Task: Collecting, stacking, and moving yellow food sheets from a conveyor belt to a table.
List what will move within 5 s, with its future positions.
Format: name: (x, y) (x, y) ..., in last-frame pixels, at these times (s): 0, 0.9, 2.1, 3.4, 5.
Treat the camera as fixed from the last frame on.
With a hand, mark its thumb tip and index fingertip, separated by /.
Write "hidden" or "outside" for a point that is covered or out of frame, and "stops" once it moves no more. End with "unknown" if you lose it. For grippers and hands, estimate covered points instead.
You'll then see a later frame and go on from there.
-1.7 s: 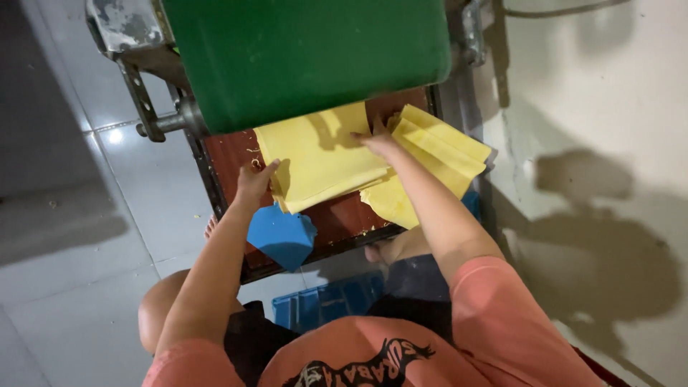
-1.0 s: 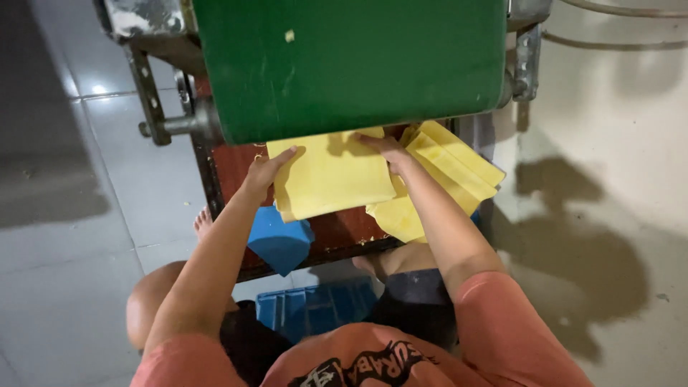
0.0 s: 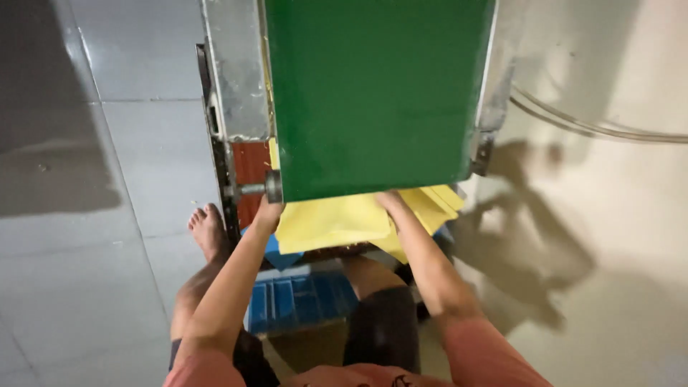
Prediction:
thick stack of yellow dough sheets: (333, 215) outside hidden hidden hidden
left hand: (300, 199)/(288, 197) outside unknown
right hand: (352, 183)/(365, 194) outside unknown

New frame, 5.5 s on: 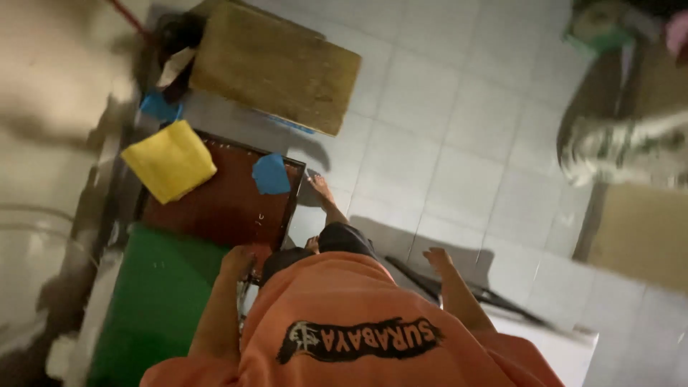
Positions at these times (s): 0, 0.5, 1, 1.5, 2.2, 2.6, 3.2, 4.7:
thin stack of yellow dough sheets: (169, 161) (169, 161) (169, 161) (177, 84) (140, 77) (283, 172) (335, 212) outside
left hand: (255, 252)/(247, 250) (275, 218)/(265, 216) (271, 198)/(266, 199) (197, 131)/(197, 139) (115, 104)/(131, 112) (251, 182)/(254, 191) (298, 214)/(298, 215) outside
right hand: (426, 240)/(427, 238) (380, 177)/(384, 169) (338, 146)/(340, 141) (217, 64)/(221, 31) (137, 44)/(146, 29) (288, 150)/(300, 137) (355, 202)/(361, 202) outside

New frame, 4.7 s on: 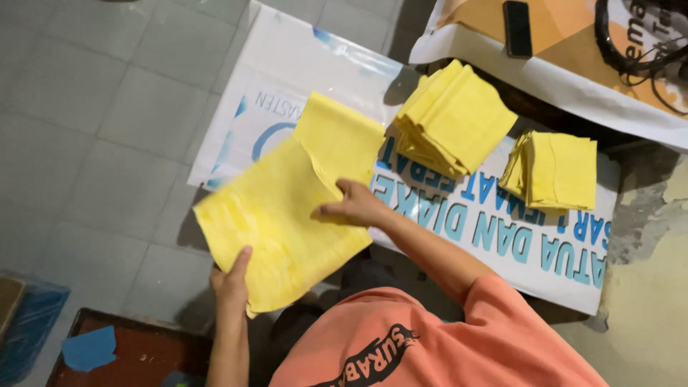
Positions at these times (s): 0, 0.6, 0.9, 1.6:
thin stack of yellow dough sheets: (282, 226) (324, 151) (310, 167) (298, 176)
left hand: (251, 246)/(243, 244) (326, 182)/(316, 194) (316, 190)/(311, 205) (304, 196)/(301, 203)
right hand: (318, 209)/(337, 188) (353, 135)/(358, 130) (424, 77)/(434, 62) (469, 56)/(490, 33)

